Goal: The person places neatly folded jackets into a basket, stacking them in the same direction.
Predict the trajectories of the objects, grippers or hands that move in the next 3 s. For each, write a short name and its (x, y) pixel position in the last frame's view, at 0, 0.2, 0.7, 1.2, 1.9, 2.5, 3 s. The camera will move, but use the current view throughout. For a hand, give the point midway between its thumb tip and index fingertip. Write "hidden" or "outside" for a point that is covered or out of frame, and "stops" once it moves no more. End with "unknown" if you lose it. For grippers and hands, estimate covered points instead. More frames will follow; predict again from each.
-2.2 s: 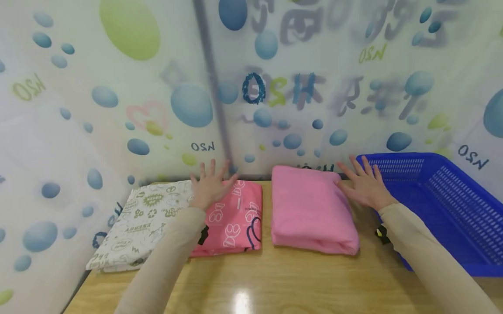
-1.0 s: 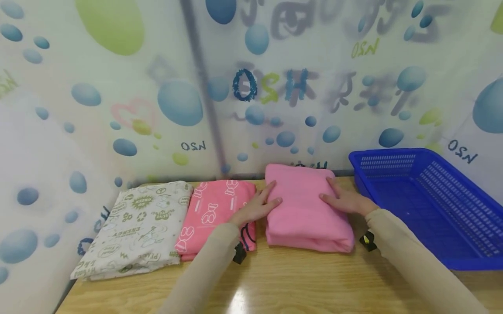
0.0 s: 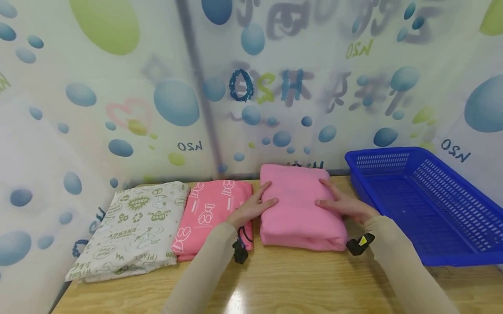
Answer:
plain pink folded jacket: (300, 206) (300, 207) (300, 203) (303, 198) (314, 193) (332, 187) (354, 182)
left hand: (270, 189) (269, 189) (269, 187) (270, 183) (278, 182) (293, 178) (317, 176)
right hand: (315, 190) (315, 192) (315, 187) (321, 183) (338, 177) (358, 170) (383, 164)

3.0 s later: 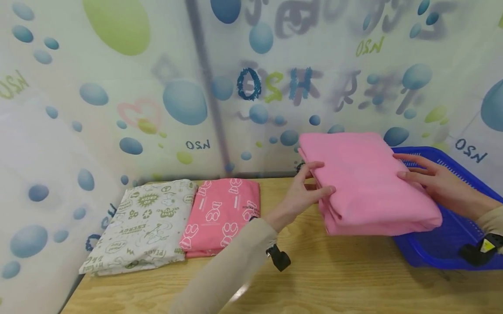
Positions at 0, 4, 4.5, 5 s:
plain pink folded jacket: (363, 182) (434, 203) (428, 204) (420, 204)
right hand: (394, 164) (446, 186) (443, 193) unknown

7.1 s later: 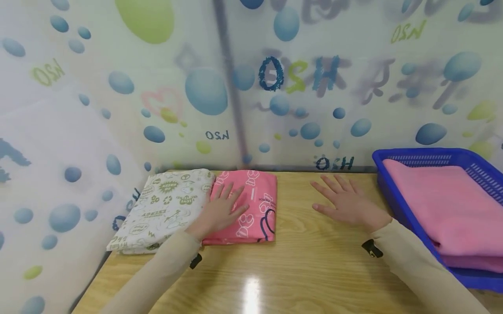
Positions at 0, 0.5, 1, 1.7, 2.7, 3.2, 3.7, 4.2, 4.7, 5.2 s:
coral patterned folded jacket: (242, 206) (242, 206) (246, 205) (253, 206) (279, 210) (289, 208) (297, 203) (307, 193) (321, 189) (339, 184)
left hand: (242, 196) (229, 196) (234, 199) (236, 202) (248, 202) (256, 203) (264, 197) (272, 190) (283, 186) (300, 180)
right hand: (310, 193) (301, 203) unknown

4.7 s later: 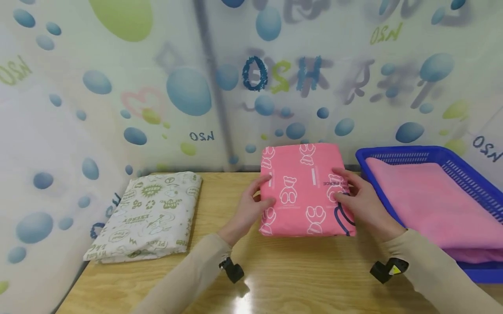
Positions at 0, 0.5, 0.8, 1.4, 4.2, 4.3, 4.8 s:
coral patterned folded jacket: (305, 189) (322, 184) (342, 181) (383, 177) (442, 204) (442, 204) (446, 205)
left hand: (269, 187) (285, 180) (299, 176) (340, 176) (412, 209) (412, 209) (406, 202)
right hand: (330, 180) (349, 175) (367, 171) (410, 162) unknown

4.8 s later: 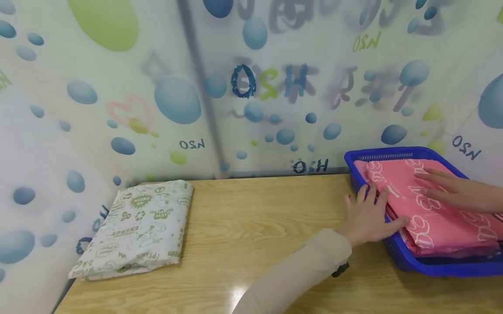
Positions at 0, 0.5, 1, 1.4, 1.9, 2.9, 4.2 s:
left hand: (394, 201) (345, 191) (296, 189) (274, 194) (254, 201) (201, 205) (120, 225)
right hand: (416, 183) (391, 175) (371, 174) (346, 176) (316, 188) unknown

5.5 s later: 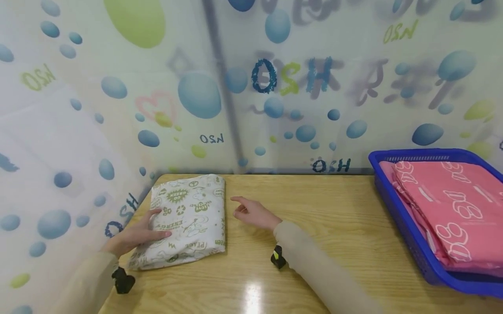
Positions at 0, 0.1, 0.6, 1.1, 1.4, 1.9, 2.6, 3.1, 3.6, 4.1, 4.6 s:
white folded jacket with green print: (184, 220) (185, 219) (192, 223) (200, 226) (207, 226) (220, 220) (246, 218) (262, 216) (274, 213) (289, 207) (302, 200)
left hand: (161, 221) (162, 221) (166, 225) (177, 225) (186, 226) (193, 214) (220, 213) (236, 209) (248, 205) (262, 199) (274, 192)
right hand: (228, 206) (222, 206) (218, 206) (222, 209) (224, 210) (239, 207) (267, 202) unknown

